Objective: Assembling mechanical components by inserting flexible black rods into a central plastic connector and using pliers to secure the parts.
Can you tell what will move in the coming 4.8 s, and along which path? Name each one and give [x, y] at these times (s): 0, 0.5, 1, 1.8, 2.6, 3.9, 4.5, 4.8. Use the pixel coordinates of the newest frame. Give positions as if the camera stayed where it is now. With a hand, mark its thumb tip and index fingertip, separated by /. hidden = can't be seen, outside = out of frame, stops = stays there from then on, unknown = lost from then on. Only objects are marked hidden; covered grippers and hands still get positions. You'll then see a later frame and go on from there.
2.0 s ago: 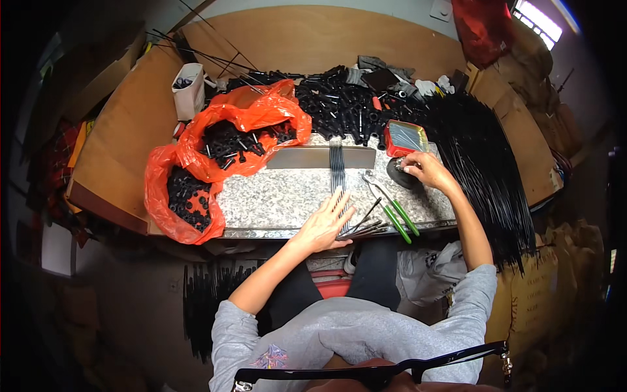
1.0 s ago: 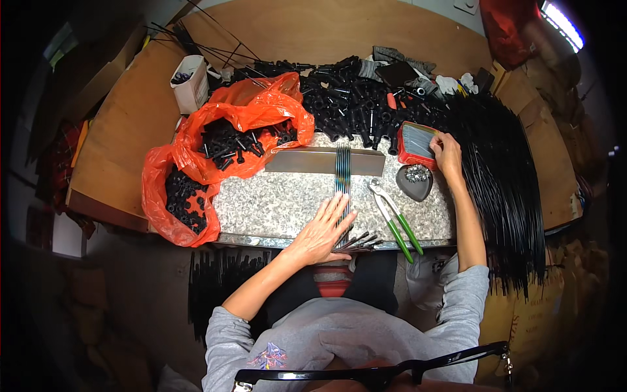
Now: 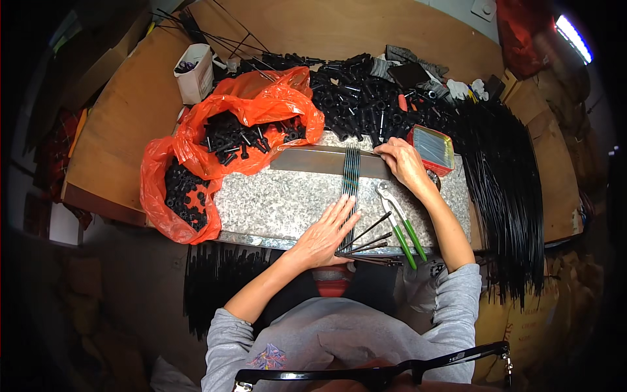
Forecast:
thin silver tie wire: [368, 152] [362, 150] [358, 148] hidden [374, 151] [364, 150] [359, 149] [356, 148]
right hand: [385, 155]/[379, 150] [380, 153]/[373, 148] [376, 152]/[368, 148] [389, 139]/[388, 131] [389, 152]/[386, 148] [381, 149]/[377, 145] [375, 146]/[372, 145] [374, 145]/[369, 142]

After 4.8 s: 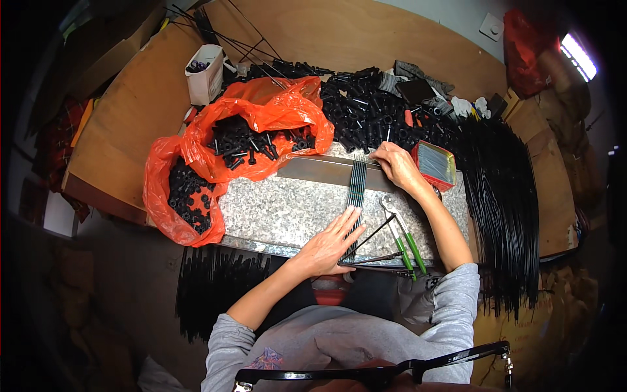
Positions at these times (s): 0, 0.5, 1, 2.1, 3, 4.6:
bundle of black umbrella ribs: [355, 209] [355, 211] [355, 224] [371, 236] [364, 245] [358, 246]
thin silver tie wire: hidden hidden hidden [437, 164] [391, 245] hidden
left hand: [350, 271]/[364, 224] [354, 270]/[365, 224] [349, 263]/[366, 223] [369, 266]/[380, 258] [365, 243]/[376, 227] [345, 267]/[368, 249]
right hand: [380, 159]/[375, 156] [374, 156]/[373, 149] [352, 268]/[352, 257] [436, 168]/[439, 167] [413, 252]/[408, 243] [367, 297]/[361, 290]

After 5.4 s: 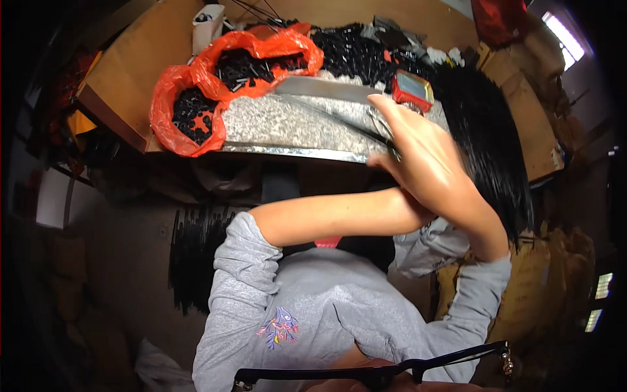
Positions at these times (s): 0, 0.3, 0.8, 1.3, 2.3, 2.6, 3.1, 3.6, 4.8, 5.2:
bundle of black umbrella ribs: [364, 132] [416, 141] [378, 156] [362, 156] [344, 220] [343, 211] [340, 229] [341, 237] stops
small black plastic notched cap: hidden hidden hidden hidden hidden hidden [266, 95] [322, 150] [328, 149] [327, 149]
thin silver tie wire: hidden hidden hidden hidden [350, 163] [343, 159] [330, 163] stops
left hand: [422, 175]/[444, 171] [381, 182]/[392, 169] [316, 160]/[322, 157] [372, 90]/[399, 101] [342, 163]/[341, 163] [330, 149]/[327, 153] [266, 105]/[266, 101] [322, 152]/[326, 145] [329, 147]/[332, 142] [329, 147]/[333, 143]
right hand: [386, 152]/[382, 118] [418, 106]/[413, 105] [358, 170]/[353, 170] [346, 189]/[336, 182] [347, 173]/[345, 163] [341, 167]/[334, 168] [337, 167]/[331, 169] [339, 171]/[328, 169] [341, 170]/[332, 172] [341, 169]/[333, 174]

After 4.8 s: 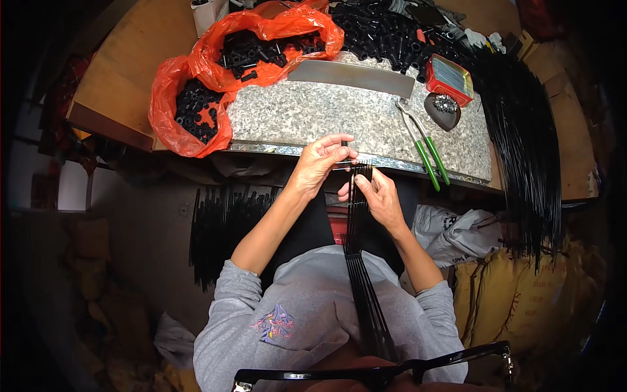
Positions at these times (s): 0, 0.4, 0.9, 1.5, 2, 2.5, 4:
bundle of black umbrella ribs: [354, 251] [354, 251] [354, 251] [354, 252] [355, 251] [355, 253] [356, 235]
left hand: [346, 149]/[351, 140] [345, 149]/[352, 141] [345, 147]/[354, 141] [348, 152]/[356, 145] [348, 174]/[350, 158] [348, 175]/[350, 166] [342, 169]/[358, 163]
right hand: [359, 175]/[350, 176] [360, 175]/[351, 177] [360, 175]/[351, 178] [358, 176]/[351, 179] [357, 179]/[352, 166] [354, 182]/[346, 178] [390, 131]/[389, 139]

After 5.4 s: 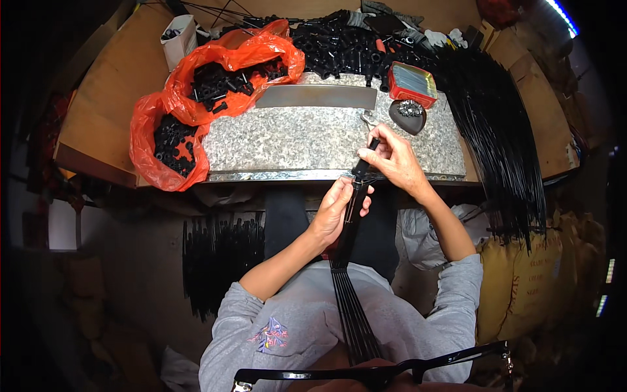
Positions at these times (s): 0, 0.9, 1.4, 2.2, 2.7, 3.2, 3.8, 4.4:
bundle of black umbrella ribs: [341, 263] [337, 263] [336, 264] [337, 264] [339, 264] [338, 263] [315, 198] [303, 197]
black plastic tubular runner: [367, 157] [359, 164] [354, 161] [347, 164] [340, 162] [338, 162] [311, 155] [296, 147]
thin silver tie wire: hidden hidden hidden [357, 181] [351, 180] [351, 179] [322, 172] [311, 165]
left hand: [350, 183]/[356, 183] [346, 182]/[354, 184] [342, 179]/[354, 176] [335, 178]/[353, 175] [328, 179]/[346, 178] [327, 178]/[348, 179] [316, 174]/[322, 157] [297, 166]/[311, 152]
right hand: [361, 154]/[372, 143] [351, 163]/[357, 153] [344, 156]/[353, 150] [345, 191]/[351, 161] [347, 188]/[350, 186] [347, 188]/[351, 179] [323, 175]/[320, 159] [311, 171]/[306, 172]

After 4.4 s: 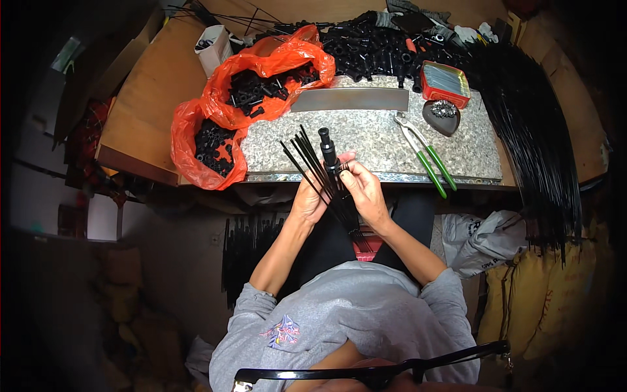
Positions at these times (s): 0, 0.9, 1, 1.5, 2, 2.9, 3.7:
bundle of black umbrella ribs: [335, 199] [320, 197] [321, 196] [320, 199] [317, 201] [317, 198] [309, 194]
black plastic tubular runner: [328, 150] [316, 155] [316, 154] [315, 158] [307, 164] [310, 161] [308, 158]
thin silver tie wire: [343, 168] [330, 173] [330, 173] [329, 176] [324, 181] [329, 177] [330, 170]
left hand: [328, 169]/[344, 155] [318, 177]/[315, 165] [317, 176]/[315, 164] [320, 178]/[318, 165] [322, 183]/[317, 162] [319, 175]/[327, 163] [323, 174]/[327, 162]
right hand: [343, 173]/[338, 175] [329, 181]/[329, 180] [329, 180]/[328, 180] [326, 185]/[318, 179] [320, 190]/[323, 184] [324, 190]/[328, 178] [329, 190]/[331, 176]

